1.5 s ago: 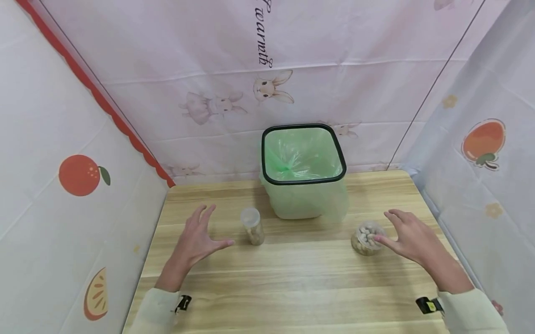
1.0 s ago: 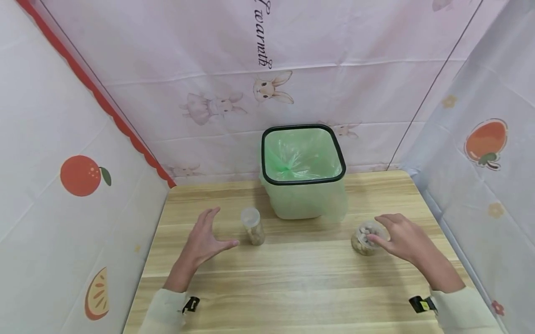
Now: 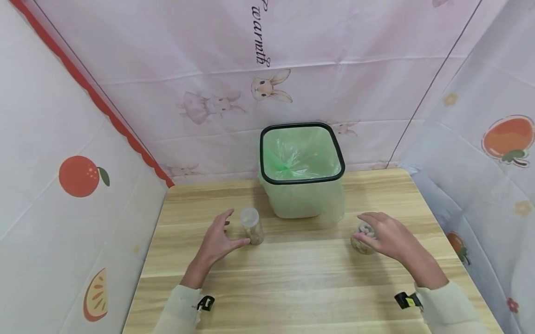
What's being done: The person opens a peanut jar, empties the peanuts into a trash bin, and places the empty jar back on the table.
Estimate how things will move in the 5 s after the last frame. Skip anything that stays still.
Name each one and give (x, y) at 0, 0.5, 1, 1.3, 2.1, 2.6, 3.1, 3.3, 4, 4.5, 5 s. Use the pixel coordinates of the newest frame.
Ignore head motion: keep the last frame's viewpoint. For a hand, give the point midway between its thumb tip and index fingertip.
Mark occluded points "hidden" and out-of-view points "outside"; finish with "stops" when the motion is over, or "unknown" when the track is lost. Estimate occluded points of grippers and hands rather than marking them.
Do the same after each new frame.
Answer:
tall clear peanut jar: (253, 229) (253, 229) (250, 231) (251, 231) (252, 231) (255, 229) (259, 228) (261, 229) (267, 231) (272, 232) (277, 234)
translucent round jar lid: (249, 216) (249, 216) (247, 218) (248, 218) (249, 218) (261, 220) (269, 221) (271, 222) (277, 224) (283, 225) (289, 229)
left hand: (238, 224) (242, 226) (245, 226) (247, 225) (250, 224) (257, 226) (263, 226) (264, 228) (268, 231) (273, 232) (278, 233)
right hand: (352, 225) (343, 229) (335, 229) (330, 228) (318, 230) (314, 230) (310, 228) (308, 228) (301, 228) (295, 227) (290, 228)

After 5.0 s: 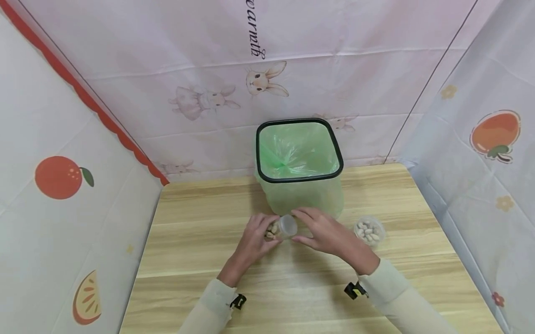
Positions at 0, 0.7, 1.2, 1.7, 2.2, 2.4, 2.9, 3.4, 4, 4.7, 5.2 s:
translucent round jar lid: (288, 225) (292, 228) (293, 230) (295, 231) (295, 233) (295, 233) (294, 236) (294, 239) (296, 233) (296, 224) (298, 224)
left hand: (277, 229) (280, 230) (281, 231) (283, 232) (285, 234) (285, 235) (285, 236) (285, 240) (285, 236) (284, 230) (286, 230)
right hand: (289, 224) (285, 227) (285, 229) (286, 232) (286, 234) (287, 234) (287, 235) (287, 239) (289, 233) (287, 224) (289, 224)

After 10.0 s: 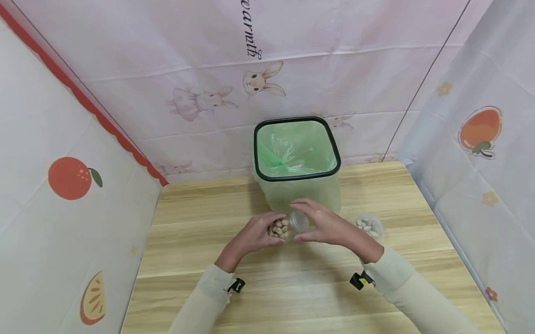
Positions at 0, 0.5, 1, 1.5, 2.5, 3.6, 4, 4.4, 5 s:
right hand: (289, 221) (291, 216) (291, 219) (292, 222) (289, 218) (292, 220) (293, 221) (293, 218) (299, 218)

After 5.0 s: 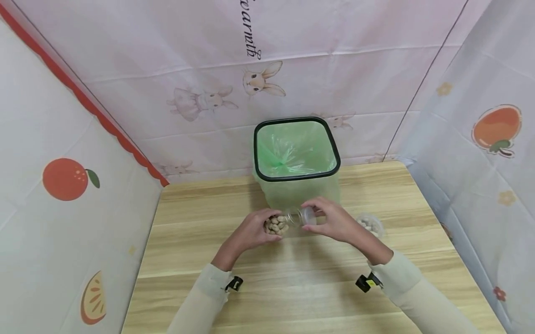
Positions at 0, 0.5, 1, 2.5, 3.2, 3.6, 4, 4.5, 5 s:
tall clear peanut jar: (278, 224) (275, 221) (271, 214) (257, 186) (251, 175) (249, 169) (248, 165) (249, 161) (249, 159)
translucent round jar lid: (308, 216) (317, 222) (323, 226) (329, 245) stops
left hand: (278, 226) (275, 223) (270, 216) (259, 185) (254, 174) (251, 169) (250, 165) (251, 160) (251, 157)
right hand: (298, 217) (306, 224) (310, 226) (322, 242) stops

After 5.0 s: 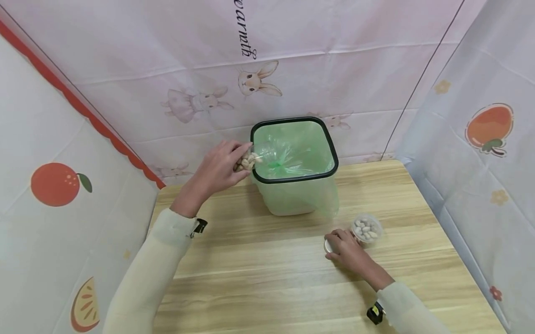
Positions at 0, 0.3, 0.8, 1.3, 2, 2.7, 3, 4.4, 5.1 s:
tall clear peanut jar: (245, 161) (244, 159) (244, 155) (243, 153) stops

